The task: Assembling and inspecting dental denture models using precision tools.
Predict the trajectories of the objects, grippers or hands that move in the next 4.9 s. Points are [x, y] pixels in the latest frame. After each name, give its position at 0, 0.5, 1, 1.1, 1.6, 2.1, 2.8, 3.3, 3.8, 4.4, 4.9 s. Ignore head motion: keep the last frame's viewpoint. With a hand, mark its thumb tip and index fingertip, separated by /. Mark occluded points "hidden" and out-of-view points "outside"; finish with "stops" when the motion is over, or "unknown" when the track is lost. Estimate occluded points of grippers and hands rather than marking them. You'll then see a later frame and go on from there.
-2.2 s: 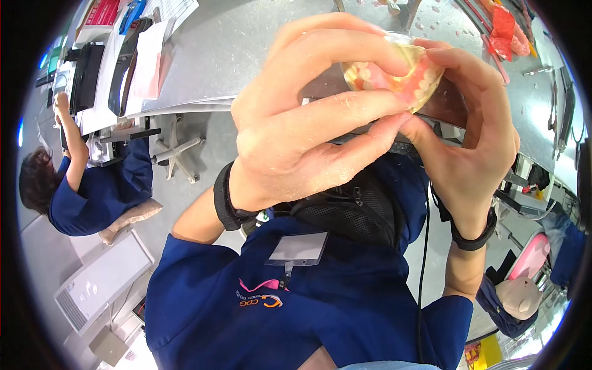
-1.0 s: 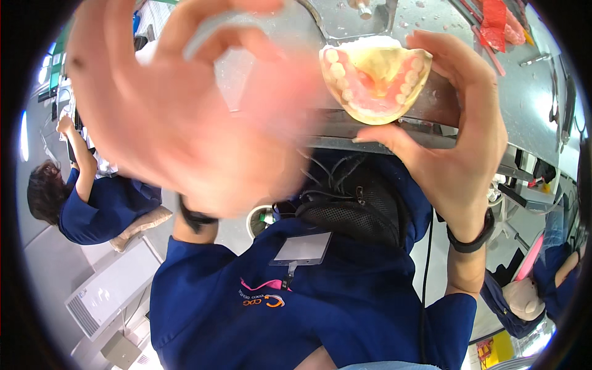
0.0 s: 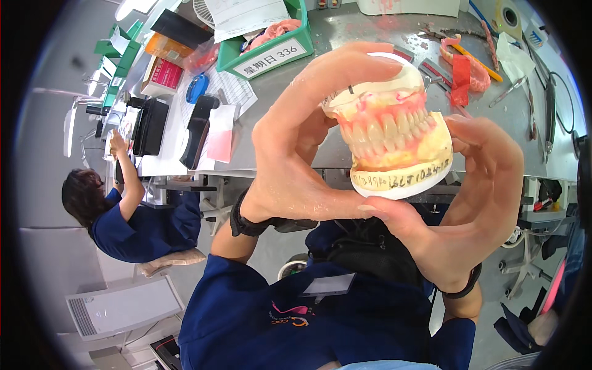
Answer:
denture models on metal hinged articulator: [388, 127] [397, 148] [397, 160] [393, 155] [382, 124] [381, 119] [373, 128] [376, 130] [389, 119] [403, 104] [404, 101]
slim metal wax carving tool: [506, 92] [506, 92] [506, 92] [506, 92] [506, 97] [496, 105] [461, 129] [454, 127] [457, 178] stops
left hand: [395, 218]/[370, 53] [404, 219]/[412, 159] [406, 205]/[403, 126] [407, 200]/[408, 121] [373, 160]/[393, 89] [380, 157]/[380, 55] [381, 180]/[379, 85] [383, 176]/[382, 88] [408, 156]/[403, 34] [394, 139]/[403, 56] [404, 137]/[426, 65]
right hand: [373, 209]/[459, 117] [385, 223]/[452, 153] [394, 216]/[447, 159] [396, 216]/[450, 161] [518, 99]/[511, 86] [525, 92]/[527, 89] [454, 140]/[460, 121] [446, 140]/[451, 121] [427, 178]/[440, 111] [406, 142]/[439, 90] [397, 139]/[438, 90]

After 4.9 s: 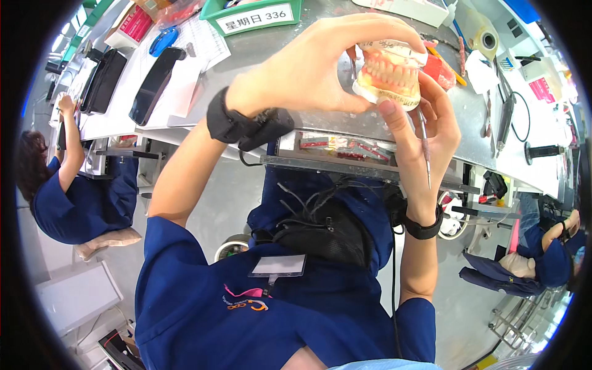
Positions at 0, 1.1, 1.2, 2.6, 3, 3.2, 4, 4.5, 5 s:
denture models on metal hinged articulator: [388, 72] [379, 90] [380, 92] [399, 97] [399, 96] [399, 97] [415, 73] [441, 73] [438, 78]
slim metal wax carving tool: [425, 143] [396, 144] [394, 141] [414, 124] [413, 126] [414, 126] [442, 125] [499, 148] [499, 158]
left hand: [383, 101]/[422, 45] [347, 59]/[349, 34] [349, 71]/[354, 48] [353, 90]/[380, 97] [354, 92]/[379, 94] [359, 93]/[381, 93] [401, 67]/outside [420, 110]/[456, 20] [411, 96]/[459, 21]
right hand: [376, 103]/[414, 73] [368, 123]/[409, 87] [369, 123]/[408, 86] [385, 136]/[418, 82] [385, 133]/[417, 82] [385, 132]/[418, 82] [408, 120]/[434, 74] [480, 115]/[456, 82] [477, 118]/[456, 84]

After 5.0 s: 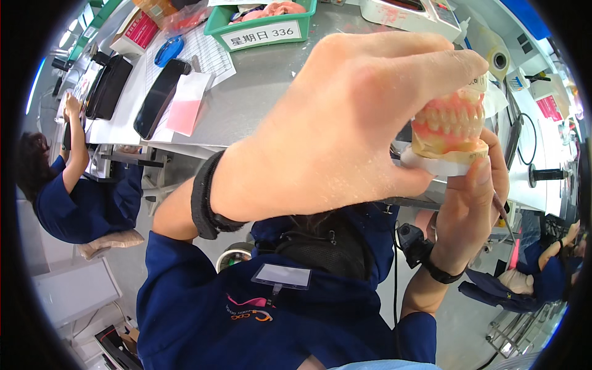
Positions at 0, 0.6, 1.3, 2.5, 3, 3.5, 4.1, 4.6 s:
denture models on metal hinged articulator: [449, 120] [413, 104] [402, 138] [392, 103] [383, 133] [395, 111] [398, 91] [396, 95]
slim metal wax carving tool: [500, 205] [458, 191] [470, 249] [439, 174] [414, 192] [419, 179] [432, 165] [430, 170]
left hand: [419, 141]/[480, 68] [406, 116]/[429, 10] [403, 193]/[410, 18] [393, 121]/[411, 64] [391, 69]/[402, 7] [399, 49]/[407, 37] [396, 44]/[407, 26] outside/[392, 23]
right hand: [483, 165]/[466, 118] [422, 163]/[479, 112] [457, 186]/[490, 157] [389, 135]/[419, 98] [377, 171]/[414, 128] [378, 141]/[423, 105] [387, 121]/[423, 90] [385, 123]/[423, 98]

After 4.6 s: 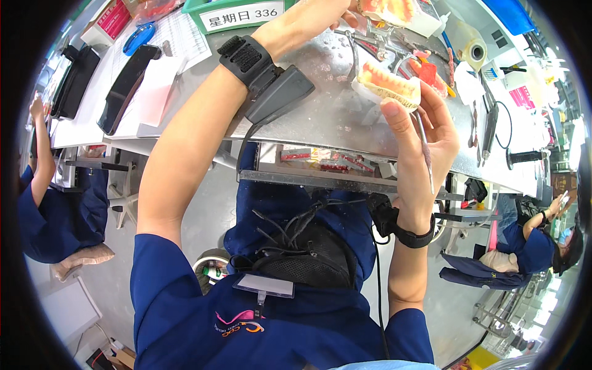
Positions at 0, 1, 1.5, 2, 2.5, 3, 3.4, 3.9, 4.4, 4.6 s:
denture models on metal hinged articulator: [386, 79] [393, 72] stops
left hand: outside/[381, 11] [398, 29]/[410, 20] [408, 34]/[413, 29] [402, 45]/[414, 30] [407, 32]/[413, 22] [403, 34]/[412, 25] [397, 45]/[413, 28] [404, 46]/[415, 30] [397, 47]/[411, 31] [399, 48]/[412, 31]

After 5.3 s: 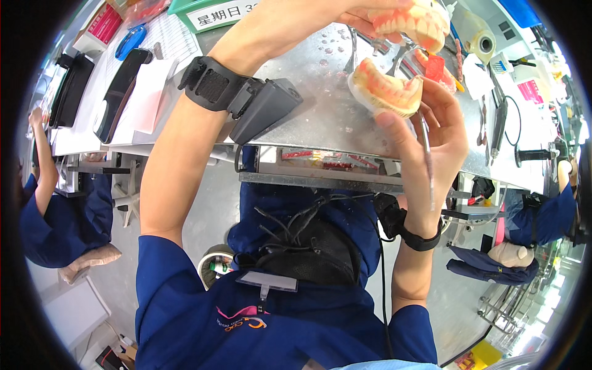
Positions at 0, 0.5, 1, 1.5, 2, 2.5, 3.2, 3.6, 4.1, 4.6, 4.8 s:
denture models on metal hinged articulator: [390, 81] [395, 72] [372, 70] [366, 69] [349, 97] [368, 57] [371, 43] [369, 44] [369, 48] [377, 39] [376, 41]
slim metal wax carving tool: [427, 157] [439, 157] [421, 159] [419, 159] [382, 154] [411, 122] [422, 98] [422, 101] [420, 109] stops
left hand: [403, 1]/outside [389, 114]/[448, 36] [365, 110]/[397, 19] [355, 107]/[397, 21] [363, 17]/outside [378, 4]/outside [374, 3]/outside [374, 3]/outside outside [371, 25]/outside [375, 28]/outside
right hand: [376, 113]/[416, 81] [386, 112]/[411, 82] [361, 117]/[399, 75] [357, 114]/[397, 74] [347, 133]/[386, 84] [359, 90]/[388, 59] [372, 63]/[388, 43] [369, 64]/[388, 43] [365, 72]/[389, 46] stops

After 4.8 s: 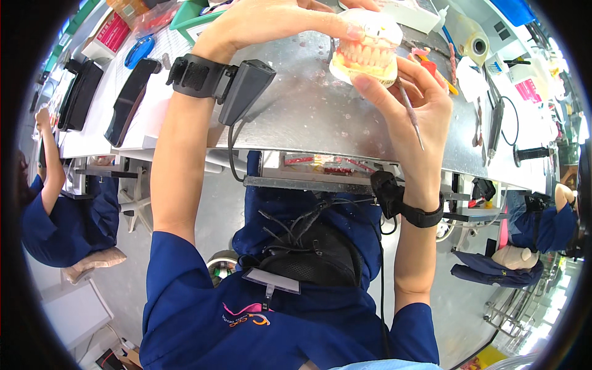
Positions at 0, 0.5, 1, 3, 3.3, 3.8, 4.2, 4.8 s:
denture models on metal hinged articulator: [366, 51] [335, 115] [332, 117] [333, 113] [334, 115] [337, 114] [336, 112] [342, 119]
slim metal wax carving tool: [411, 113] [360, 185] [414, 160] [400, 155] [402, 156] [399, 162] [398, 162] [431, 164]
left hand: [363, 38]/[380, 7] outside [338, 147]/[345, 124] [347, 145]/[351, 129] [342, 147]/[348, 131] [342, 147]/[353, 119] [343, 149]/[355, 125] [356, 153]/[362, 128]
right hand: [358, 81]/[379, 59] [334, 152]/[372, 119] [397, 156]/[400, 146] [393, 151]/[394, 145] [393, 152]/[395, 145] [391, 159]/[398, 148] [388, 156]/[396, 149] [436, 165]/[425, 151]

